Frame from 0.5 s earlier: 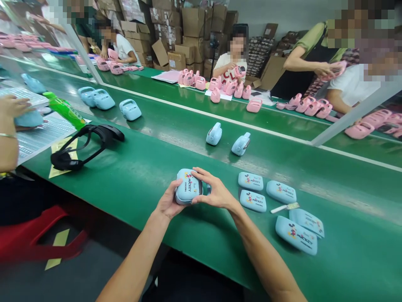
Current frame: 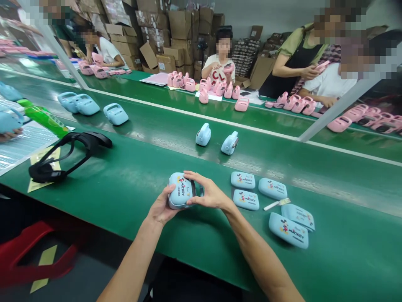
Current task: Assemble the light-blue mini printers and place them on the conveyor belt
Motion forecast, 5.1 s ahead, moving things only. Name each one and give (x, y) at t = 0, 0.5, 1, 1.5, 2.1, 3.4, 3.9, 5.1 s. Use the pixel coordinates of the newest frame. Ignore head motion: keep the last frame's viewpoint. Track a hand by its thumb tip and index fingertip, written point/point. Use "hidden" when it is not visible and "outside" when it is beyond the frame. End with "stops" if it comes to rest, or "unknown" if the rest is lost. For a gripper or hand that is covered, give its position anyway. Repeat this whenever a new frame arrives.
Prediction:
light-blue mini printer body with handle: (180, 193) (177, 193) (175, 196) (176, 194) (184, 180) (189, 187) (191, 187) (197, 185)
light-blue Mickey cover panel: (182, 190) (188, 193) (188, 196) (188, 195) (184, 191) (188, 196) hidden hidden
left hand: (176, 183)/(180, 180) (183, 191)/(176, 177) (186, 195)/(175, 180) (185, 191)/(174, 180) (183, 192)/(176, 173) (194, 198)/(190, 177) (199, 195)/(194, 177) (200, 196)/(191, 178)
right hand: (185, 207)/(181, 175) (183, 222)/(178, 176) (185, 221)/(178, 180) (181, 222)/(175, 180) (187, 196)/(192, 175) (192, 198)/(191, 175) (196, 184)/(192, 176) (217, 165)/(200, 172)

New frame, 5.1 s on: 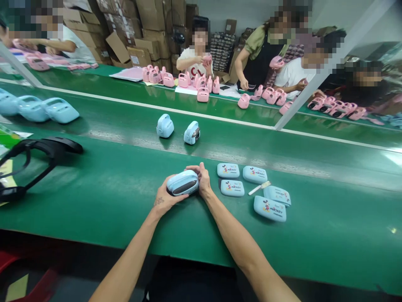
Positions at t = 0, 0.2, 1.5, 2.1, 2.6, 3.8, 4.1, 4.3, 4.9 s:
light-blue mini printer body with handle: (183, 182) (178, 182) (184, 181) (195, 160) (212, 143) (207, 138) stops
light-blue Mickey cover panel: hidden hidden (186, 191) (195, 165) (210, 146) hidden hidden hidden hidden
light-blue mini printer body with handle: (192, 133) (192, 133) (192, 133) (192, 133) (192, 133) (177, 182) (174, 180) (175, 180) (142, 190)
light-blue Mickey cover panel: (232, 188) (232, 188) (232, 188) (232, 188) (232, 188) (232, 188) (228, 184) (226, 180) (173, 182)
left hand: (188, 193)/(177, 176) (186, 195)/(171, 178) (165, 173)/(178, 173) (160, 169)/(163, 167) (165, 181)/(169, 180) (153, 180)/(163, 171) (149, 180)/(159, 171) (149, 181)/(159, 172) (161, 178)/(164, 175)
right hand: (202, 160)/(186, 169) (199, 162)/(184, 170) (201, 165)/(187, 173) (199, 149)/(198, 155) (213, 140)/(216, 140) (196, 176)/(195, 164) (230, 192)/(223, 176) (223, 186)/(223, 173) (168, 189)/(173, 169)

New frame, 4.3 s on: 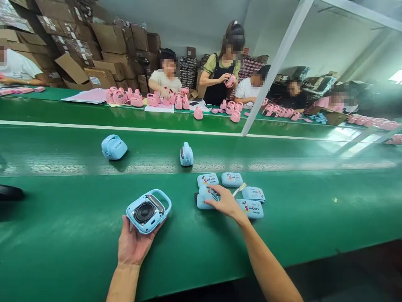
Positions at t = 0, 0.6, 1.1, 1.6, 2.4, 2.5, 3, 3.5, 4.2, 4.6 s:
light-blue mini printer body with handle: (148, 211) (146, 216) (146, 218) (146, 216) (152, 217) (152, 216) (148, 202) (159, 211) (172, 192) (177, 201)
light-blue Mickey cover panel: (208, 195) (153, 210) (154, 212) (155, 209) (148, 215) (148, 214) (144, 201) (152, 219) (169, 207) (173, 217)
left hand: (124, 216)/(135, 203) (137, 210)/(141, 204) (146, 211)/(142, 205) (144, 209)/(142, 203) (141, 210)/(150, 204) (141, 211)/(149, 204) (144, 205)/(144, 193) (155, 223)/(146, 202) (167, 211)/(161, 183) (177, 212)/(170, 190)
right hand: (206, 201)/(205, 188) (147, 221)/(152, 196) (154, 237)/(148, 200) (155, 236)/(149, 197) (159, 227)/(148, 201) (159, 228)/(148, 202) (146, 233)/(134, 211) outside (162, 223)/(166, 188) (178, 209)/(185, 196)

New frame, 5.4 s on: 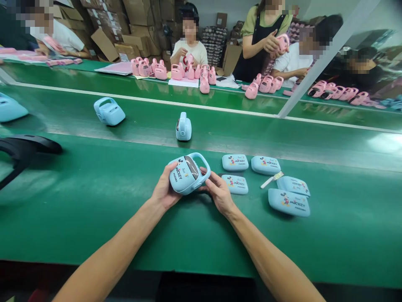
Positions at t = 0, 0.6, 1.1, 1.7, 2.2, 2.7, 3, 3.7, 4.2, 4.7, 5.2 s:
light-blue mini printer body with handle: (189, 174) (189, 174) (189, 175) (189, 178) (191, 182) stops
light-blue Mickey cover panel: (182, 176) (181, 176) (185, 177) (201, 178) (203, 182) (203, 184) stops
left hand: (179, 162)/(184, 161) (180, 163)/(186, 162) (188, 166)/(186, 164) (193, 175)/(188, 164) (195, 177)/(192, 162) (197, 185)/(193, 165) (198, 186)/(193, 166) (198, 184)/(192, 163) (200, 187)/(192, 166) (201, 186)/(198, 169) (200, 183)/(197, 165)
right hand: (205, 181)/(200, 170) (204, 179)/(198, 171) (193, 199)/(204, 163) (195, 199)/(202, 167) (193, 212)/(202, 166) (193, 212)/(200, 168) (193, 213)/(200, 170) (195, 211)/(200, 169) (196, 211)/(198, 171) (195, 213)/(197, 171) (192, 214)/(195, 170)

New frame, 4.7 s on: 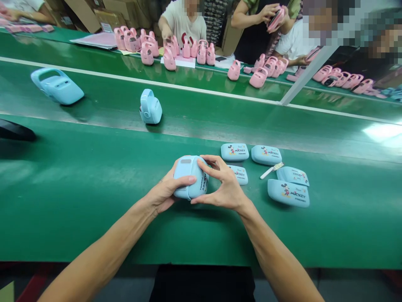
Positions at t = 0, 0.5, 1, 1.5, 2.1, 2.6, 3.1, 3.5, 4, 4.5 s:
light-blue mini printer body with handle: (188, 177) (188, 177) (189, 172) (191, 170) (196, 172) (197, 176) (188, 164) (193, 166) (189, 172) (189, 167)
light-blue Mickey cover panel: (202, 179) (200, 178) (187, 164) (188, 163) (193, 186) (193, 193) (180, 173) hidden hidden hidden
left hand: (198, 177)/(194, 159) (197, 175)/(194, 155) (180, 156)/(193, 154) (180, 158)/(193, 155) (200, 192)/(189, 156) (203, 184)/(191, 163) (176, 159)/(180, 155) (197, 184)/(183, 147) (194, 191)/(191, 160) (198, 180)/(192, 158)
right hand: (192, 206)/(194, 161) (189, 207)/(192, 160) (203, 174)/(202, 149) (206, 167)/(207, 151) (198, 182)/(204, 160) (200, 181)/(206, 167) (189, 185)/(198, 158) (199, 183)/(210, 150) (196, 184)/(197, 156) (198, 176)/(197, 155)

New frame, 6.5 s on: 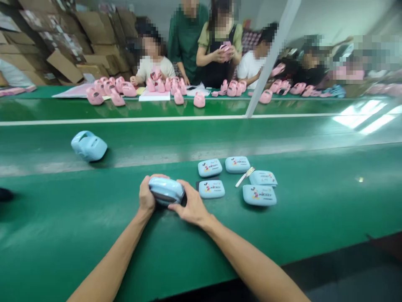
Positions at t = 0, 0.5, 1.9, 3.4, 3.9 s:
light-blue mini printer body with handle: (166, 190) (163, 193) (169, 201) (171, 191) (173, 190)
light-blue Mickey cover panel: hidden hidden (157, 207) (163, 201) (167, 200)
right hand: (166, 212)/(174, 183) (168, 211)/(170, 184) (172, 218)/(175, 191) (173, 205)/(178, 186) (179, 199)/(184, 178)

